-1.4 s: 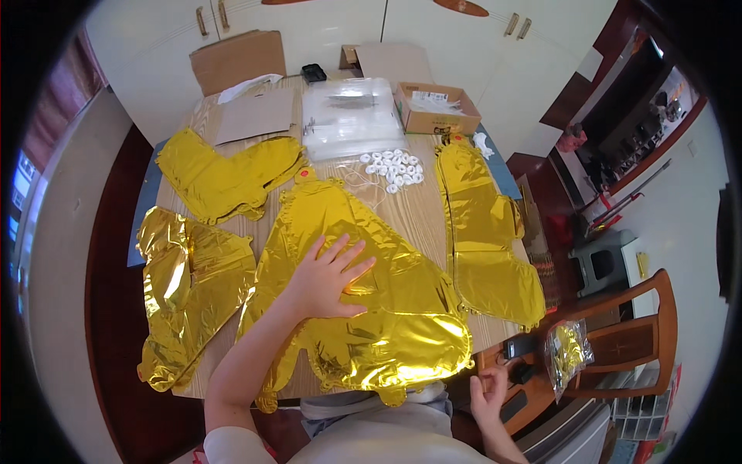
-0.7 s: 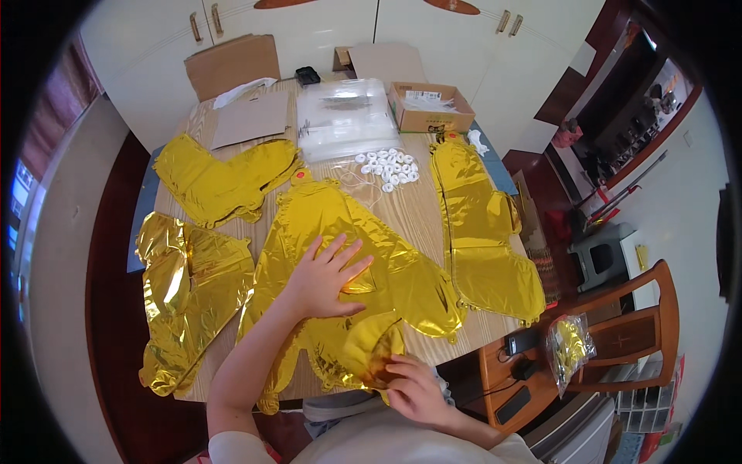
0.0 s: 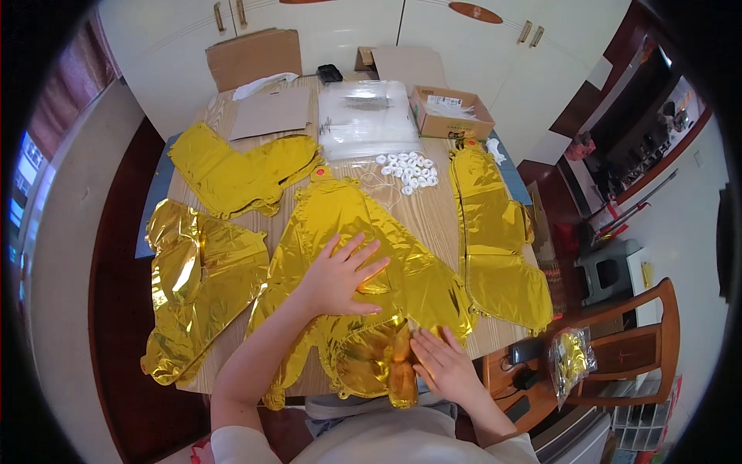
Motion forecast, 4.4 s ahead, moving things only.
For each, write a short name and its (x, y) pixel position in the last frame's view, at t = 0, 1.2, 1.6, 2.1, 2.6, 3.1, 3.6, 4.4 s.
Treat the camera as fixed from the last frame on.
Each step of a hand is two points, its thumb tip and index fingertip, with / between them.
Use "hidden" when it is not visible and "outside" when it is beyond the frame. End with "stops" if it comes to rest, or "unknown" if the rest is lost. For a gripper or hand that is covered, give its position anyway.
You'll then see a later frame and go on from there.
left hand: (377, 310)/(386, 258) (380, 312)/(391, 268) (400, 312)/(398, 264) (398, 313)/(398, 267) (399, 324)/(397, 267) unknown
right hand: (418, 367)/(414, 341) (394, 374)/(391, 338) (393, 374)/(390, 339) (394, 373)/(388, 339) (400, 384)/(392, 347) (417, 379)/(405, 375) (419, 384)/(408, 383) (401, 353)/(394, 328)

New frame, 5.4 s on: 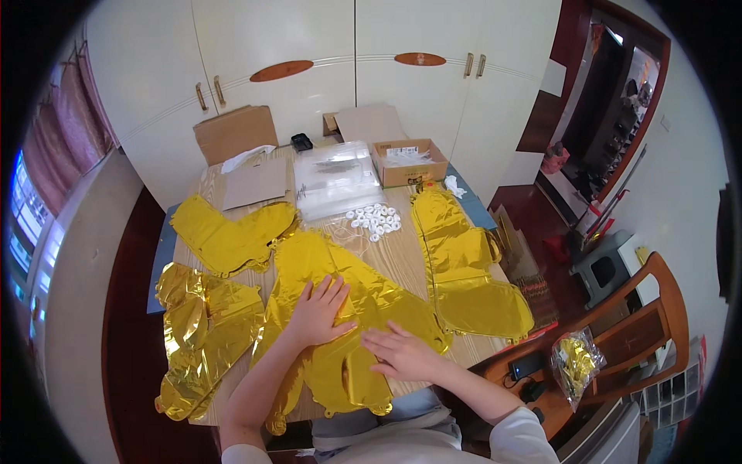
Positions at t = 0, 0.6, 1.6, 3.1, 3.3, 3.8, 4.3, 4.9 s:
stack of gold foil letter balloons: (345, 325) (345, 325) (326, 328) (320, 324) (318, 324) (319, 324) (326, 326) (326, 324)
right hand: (376, 363)/(367, 340) (414, 320)/(425, 304) (343, 354)/(338, 339) (395, 352)/(377, 348) stops

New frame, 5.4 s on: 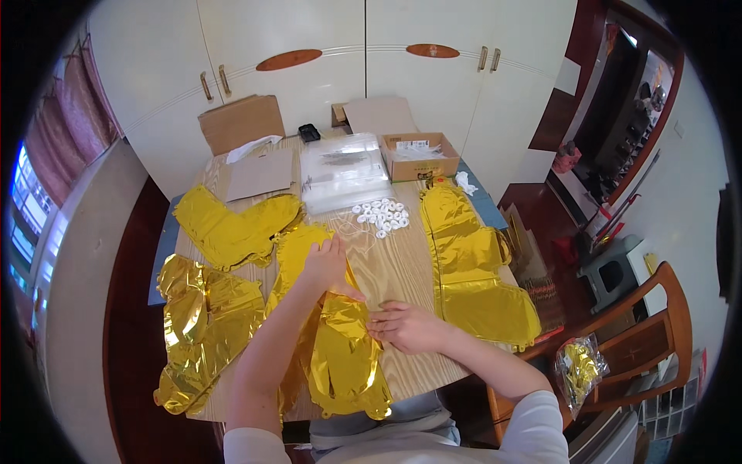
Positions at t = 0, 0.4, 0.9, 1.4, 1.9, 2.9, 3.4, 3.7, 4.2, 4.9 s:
left hand: (359, 304)/(339, 240) (362, 276)/(340, 232) (348, 243)/(329, 202) (289, 320)/(278, 290) (307, 367)/(293, 329) (321, 363)/(309, 326) (268, 422)/(248, 418) (280, 424)/(280, 418) (380, 395)/(372, 389) (335, 357)/(318, 322)
right hand: (389, 338)/(371, 332) (401, 352)/(383, 349) (401, 352)/(382, 349) (378, 310)/(367, 289) (357, 301)/(356, 275) (364, 321)/(360, 289) (364, 333)/(358, 293) (367, 345)/(358, 292) (368, 338)/(357, 294) (364, 347)/(350, 334)

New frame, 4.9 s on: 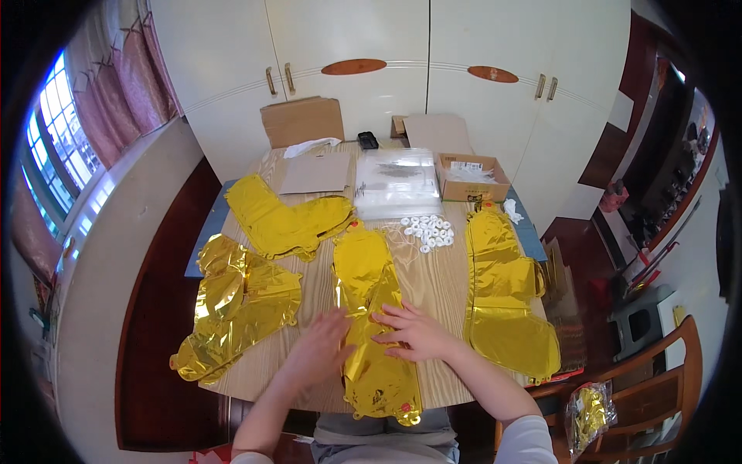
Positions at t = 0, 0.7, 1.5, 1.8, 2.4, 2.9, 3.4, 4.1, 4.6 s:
left hand: (358, 357)/(349, 322) (358, 331)/(345, 288) (350, 327)/(333, 266) (347, 321)/(334, 267) unknown
right hand: (388, 353)/(378, 339) (389, 352)/(386, 343) (388, 347)/(380, 335) (359, 357)/(342, 342) (355, 385)/(338, 367) (393, 331)/(383, 313) (394, 334)/(381, 311) (387, 350)/(379, 324) (386, 351)/(378, 325)

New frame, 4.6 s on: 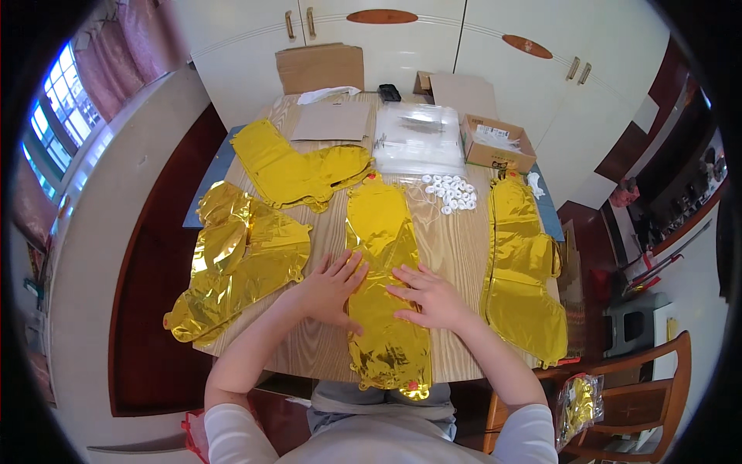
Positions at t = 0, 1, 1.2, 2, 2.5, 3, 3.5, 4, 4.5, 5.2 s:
left hand: (353, 338)/(365, 265) (354, 338)/(358, 265) (368, 315)/(357, 251) (365, 280)/(342, 224) (359, 273)/(342, 215) (361, 265)/(341, 214) (351, 287)/(357, 264) (356, 255)/(344, 222) (359, 249)/(341, 214) (362, 265)/(351, 231)

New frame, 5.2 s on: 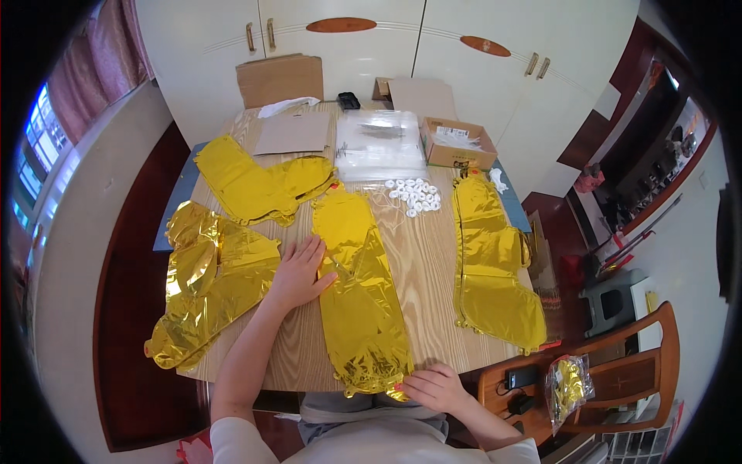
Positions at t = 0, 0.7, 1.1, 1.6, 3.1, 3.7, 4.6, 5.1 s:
stack of gold foil letter balloons: (359, 287) (362, 289) (364, 291) (368, 288) (363, 275) (367, 264) (373, 300) (373, 300)
printed FALL packaging card: hidden hidden hidden hidden (293, 129) (294, 132) (305, 95) (357, 246)
right hand: (413, 389)/(404, 385) (420, 389)/(415, 385) (424, 391)/(419, 388) (422, 399)/(420, 384) (369, 256)/(376, 224) (368, 261)/(376, 227) (372, 252)/(379, 220) (401, 254)/(412, 216)

